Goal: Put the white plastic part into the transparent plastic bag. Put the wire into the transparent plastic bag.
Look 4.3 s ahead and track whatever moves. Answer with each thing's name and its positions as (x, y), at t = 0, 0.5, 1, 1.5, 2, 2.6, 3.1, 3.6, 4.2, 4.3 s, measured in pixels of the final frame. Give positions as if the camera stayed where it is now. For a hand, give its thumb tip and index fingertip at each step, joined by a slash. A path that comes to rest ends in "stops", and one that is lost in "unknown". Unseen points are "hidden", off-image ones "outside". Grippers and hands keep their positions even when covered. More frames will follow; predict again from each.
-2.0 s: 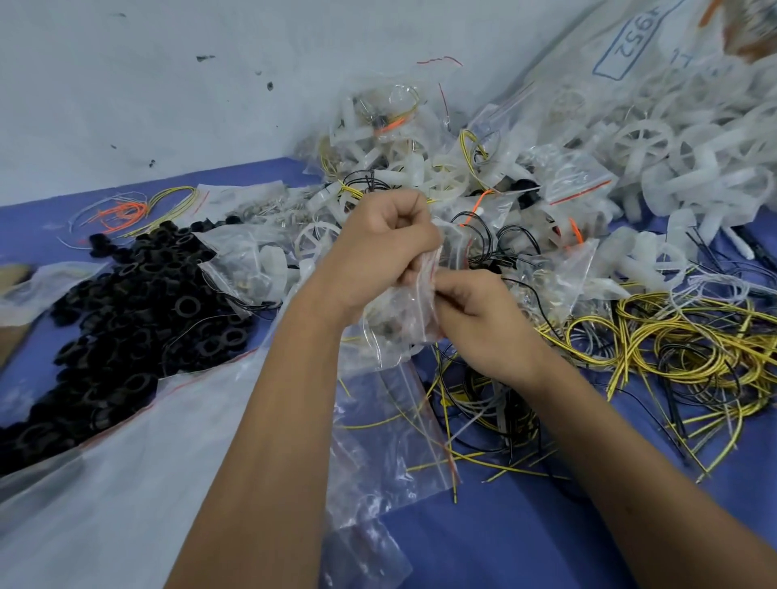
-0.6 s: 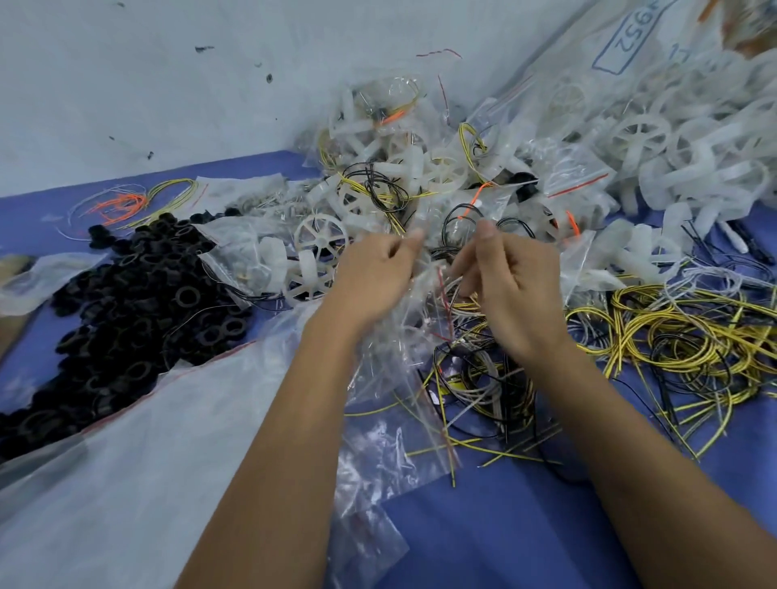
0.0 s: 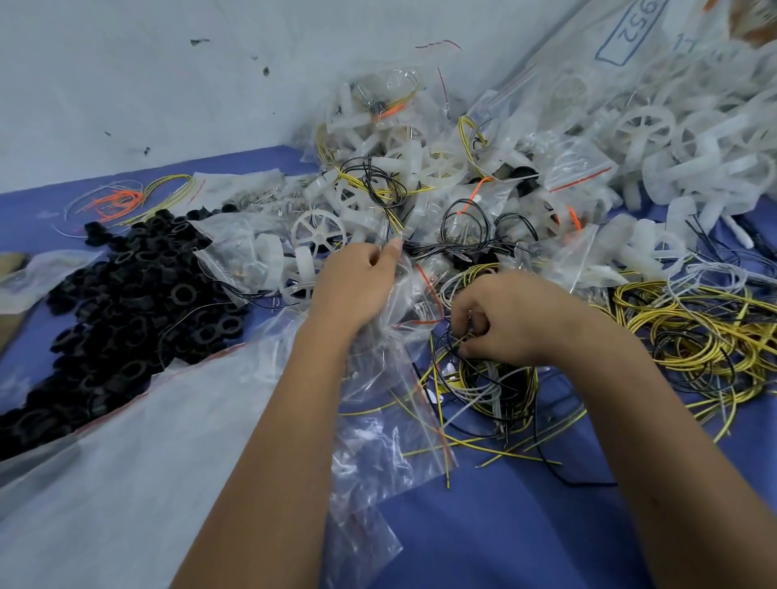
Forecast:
transparent zip bag: (388, 328) (393, 325) (389, 341) (390, 341) (396, 331) (393, 337) (384, 326) (377, 335) stops
white wire coil: hidden (460, 298) (466, 295) (447, 261) (449, 235) (471, 234) (438, 308) (378, 310) hidden hidden
left hand: (396, 235)/(378, 284) (437, 223)/(437, 210) (448, 268)/(450, 272) (419, 266)/(418, 258) (417, 246)/(419, 238) (435, 280)/(408, 274) (416, 243)/(414, 236) (441, 235)/(430, 228) (442, 248)/(429, 241) (436, 248)/(424, 238)
right hand: (452, 345)/(455, 336) (467, 265)/(472, 263) (469, 252)/(471, 251) (537, 193)/(512, 266) (507, 205)/(507, 216) (507, 218)/(500, 220) (439, 271)/(439, 278) (395, 322)/(397, 314) (381, 330)/(370, 337) (390, 332)/(384, 340)

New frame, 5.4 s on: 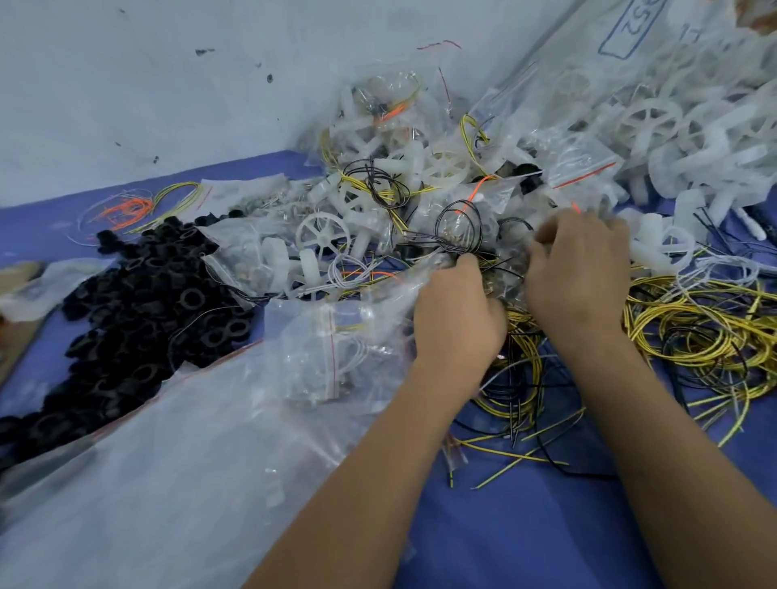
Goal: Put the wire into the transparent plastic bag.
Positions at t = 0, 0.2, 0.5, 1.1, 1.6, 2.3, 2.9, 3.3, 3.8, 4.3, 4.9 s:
transparent zip bag: (358, 334) (354, 336) (349, 344) (373, 316) (335, 345) (387, 348) stops
yellow wire coil: hidden hidden hidden (482, 297) (483, 295) (490, 237) (502, 204) (481, 232) (459, 222) (432, 260) (431, 193)
loose black wire: hidden hidden hidden hidden hidden (494, 218) (483, 162) (462, 174) (492, 169) (557, 222) (493, 519)
left hand: (485, 291)/(474, 284) (472, 283)/(464, 282) (448, 251)/(443, 260) (367, 257)/(356, 283) (459, 243)/(437, 284) (480, 236)/(484, 221) (480, 231)/(484, 216) (460, 246)/(464, 241) (420, 233)/(437, 231) (416, 249)/(429, 256) (408, 204)/(426, 202)
right hand: (535, 235)/(544, 237) (553, 217)/(567, 213) (538, 231)/(557, 206) (494, 227)/(493, 225) (486, 302)/(482, 286) (517, 207)/(497, 196) (553, 177)/(543, 151) (480, 232)/(477, 240) (515, 200)/(497, 218) (571, 180)/(550, 191) (497, 200)/(467, 243)

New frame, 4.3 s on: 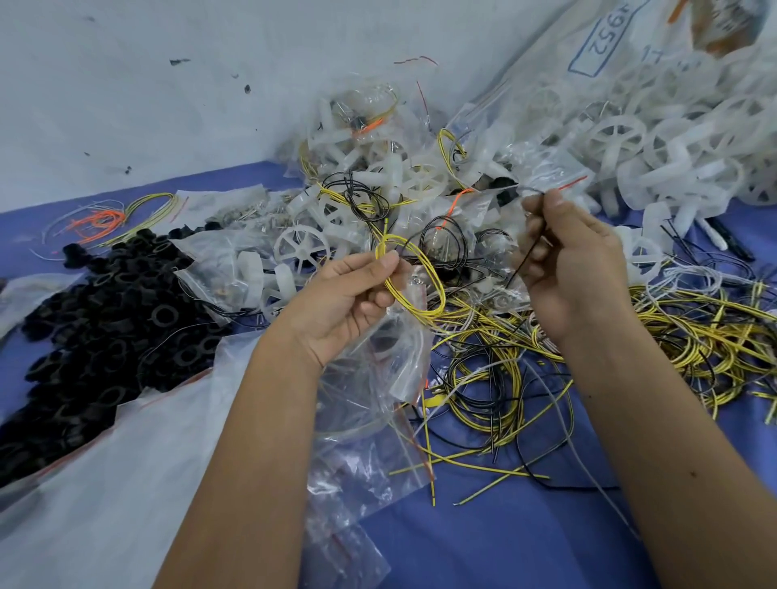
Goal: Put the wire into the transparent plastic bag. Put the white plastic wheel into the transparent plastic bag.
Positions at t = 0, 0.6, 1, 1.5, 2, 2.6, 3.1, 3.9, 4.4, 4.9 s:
transparent zip bag: (352, 368) (352, 368) (332, 363) (304, 368) (334, 329) (343, 336) (374, 332) (369, 325) (389, 340) (353, 330)
white wire coil: hidden hidden hidden hidden hidden hidden (348, 338) (349, 348) (352, 350) (355, 352)
yellow wire coil: (410, 276) (406, 210) (472, 190) (480, 202) (424, 289) (358, 330) (347, 337) (345, 358) (326, 356) (348, 358)
loose black wire: (528, 243) (470, 550) stops
left hand: (395, 264)/(407, 270) (385, 219)/(403, 217) (462, 253)/(453, 251) (406, 298)/(401, 305) (356, 246)/(357, 256) (491, 250)/(489, 262) (350, 276)/(357, 271) (313, 279)/(320, 262) (383, 242)/(391, 282) (444, 241)/(446, 278)
right hand: (544, 195)/(524, 206) (473, 216)/(445, 257) (509, 207)/(494, 224) (522, 208)/(502, 219) (460, 271)/(456, 293) (430, 346)/(423, 336) (394, 312)/(369, 312) (466, 219)/(461, 304) (433, 270)/(437, 259) (461, 253)/(451, 264)

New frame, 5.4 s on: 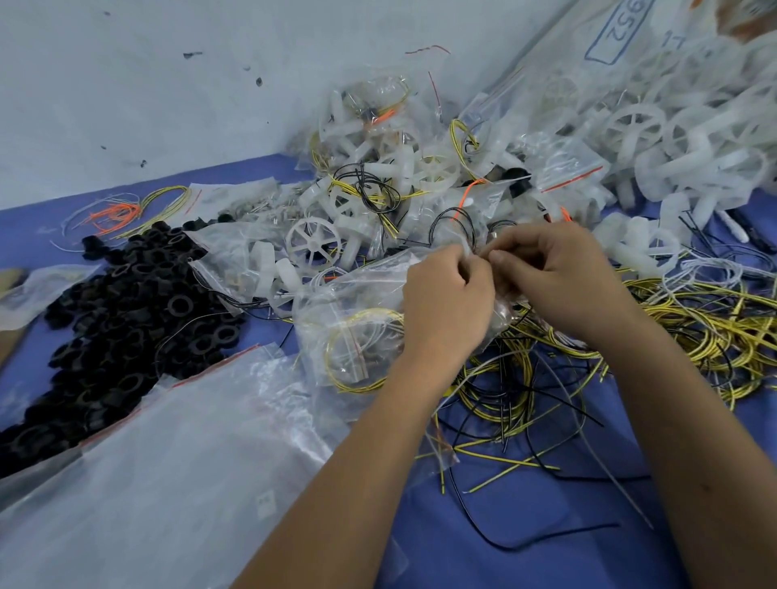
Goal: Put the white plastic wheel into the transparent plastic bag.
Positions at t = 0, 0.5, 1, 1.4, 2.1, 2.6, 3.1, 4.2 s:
transparent zip bag: (376, 318) (401, 323) (406, 325) (396, 322) (411, 309) (412, 308) (411, 315) (410, 320)
white wire coil: (374, 342) (388, 344) (393, 343) (390, 344) hidden hidden hidden hidden
yellow wire coil: (367, 350) (380, 351) (388, 351) (386, 352) (401, 362) (401, 362) (395, 362) (394, 365)
loose black wire: (486, 537) (486, 537) (486, 537) (486, 537) (486, 537) (500, 510) (437, 301) (527, 285)
black wire coil: (495, 386) (495, 386) (495, 386) (495, 386) (503, 380) (508, 358) (507, 266) (598, 210)
left hand: (470, 257)/(461, 287) (535, 293)/(514, 316) (521, 274)/(518, 302) (505, 275)/(497, 288) (404, 252)/(404, 262) (400, 255)/(397, 262) (405, 258)/(399, 261) (427, 255)/(405, 241)
right hand: (497, 256)/(481, 263) (609, 291)/(617, 295) (591, 218)/(590, 218) (521, 292)/(504, 293) (511, 385)/(491, 374) (506, 370)/(506, 357) (516, 239)/(516, 251) (627, 188)/(606, 186)

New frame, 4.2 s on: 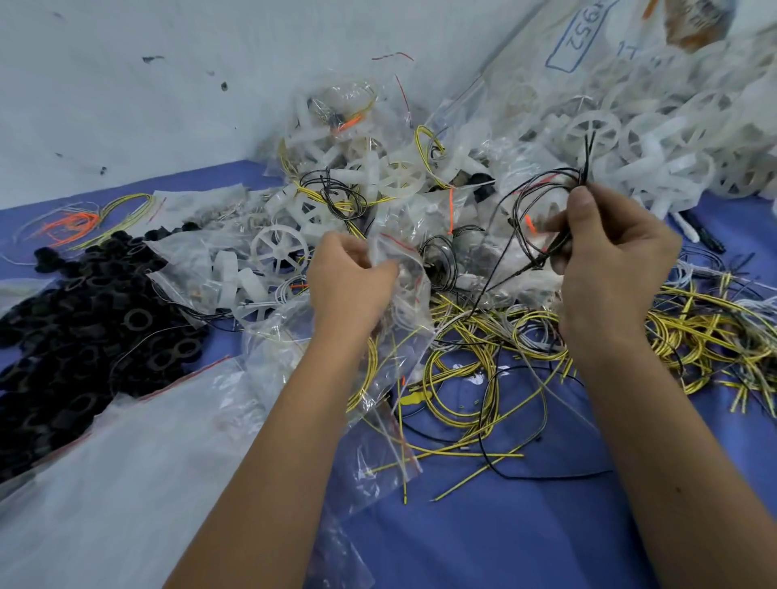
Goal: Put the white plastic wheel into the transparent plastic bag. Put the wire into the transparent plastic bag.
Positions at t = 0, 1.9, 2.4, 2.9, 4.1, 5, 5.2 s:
transparent zip bag: (376, 328) (357, 318) (407, 316) (395, 330) (355, 353) (350, 355) (348, 360)
white wire coil: hidden hidden (376, 353) (349, 375) (325, 392) hidden hidden
yellow wire coil: (362, 374) (339, 361) (379, 366) (356, 387) (332, 406) (308, 418) (316, 417)
black wire coil: (549, 216) hidden (404, 312) (363, 331) (306, 348) (289, 372) (294, 365)
left hand: (392, 262)/(369, 248) (492, 213)/(479, 241) (371, 227)/(395, 258) (382, 231)/(382, 282) (316, 260)/(307, 304) (345, 243)/(348, 296) (329, 255)/(332, 312)

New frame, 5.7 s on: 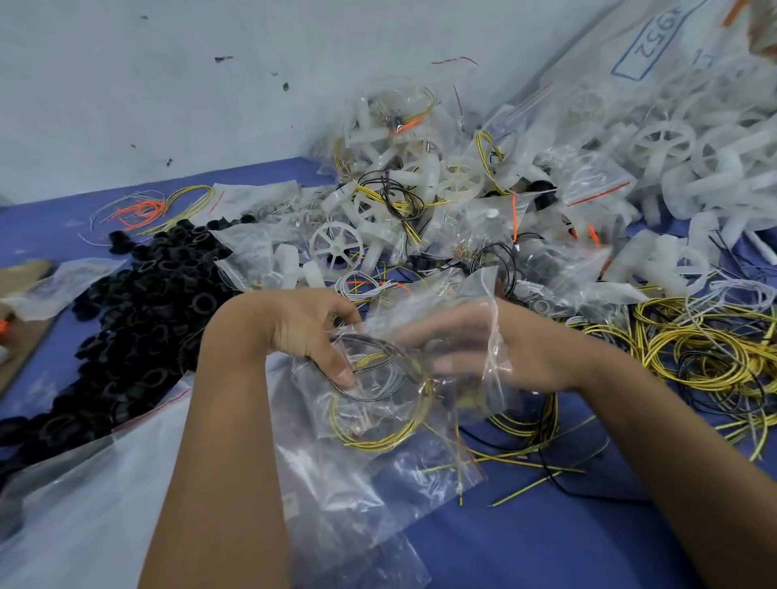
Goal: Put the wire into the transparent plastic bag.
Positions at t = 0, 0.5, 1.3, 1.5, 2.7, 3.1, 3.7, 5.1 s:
transparent zip bag: (407, 364) (412, 353) (424, 360) (421, 361) (402, 336) (405, 338) (425, 341) (404, 367)
white wire coil: (374, 386) (363, 381) (370, 383) (374, 382) (375, 369) (375, 367) (379, 369) (365, 378)
yellow wire coil: (380, 407) (369, 395) (380, 397) (383, 398) (383, 385) (384, 385) (389, 386) (379, 393)
black wire coil: (370, 364) (353, 357) (367, 355) (372, 356) (356, 346) (357, 345) (373, 354) (359, 359)
small black ring: hidden hidden (497, 213) (500, 243) (581, 224) (469, 259) hidden hidden
left hand: (342, 388)/(354, 344) (349, 350)/(354, 309) (430, 301)/(483, 274) (432, 302)/(465, 296) (382, 280)/(393, 274) (396, 277)/(414, 272) (422, 285)/(431, 275) (405, 333)/(413, 324)
right hand: (434, 365)/(405, 342) (522, 210)/(514, 218) (496, 212)/(505, 189) (506, 247)/(508, 232) (581, 216)/(591, 212) (474, 258)/(475, 247) (519, 221)/(515, 220) (392, 224)/(386, 223)

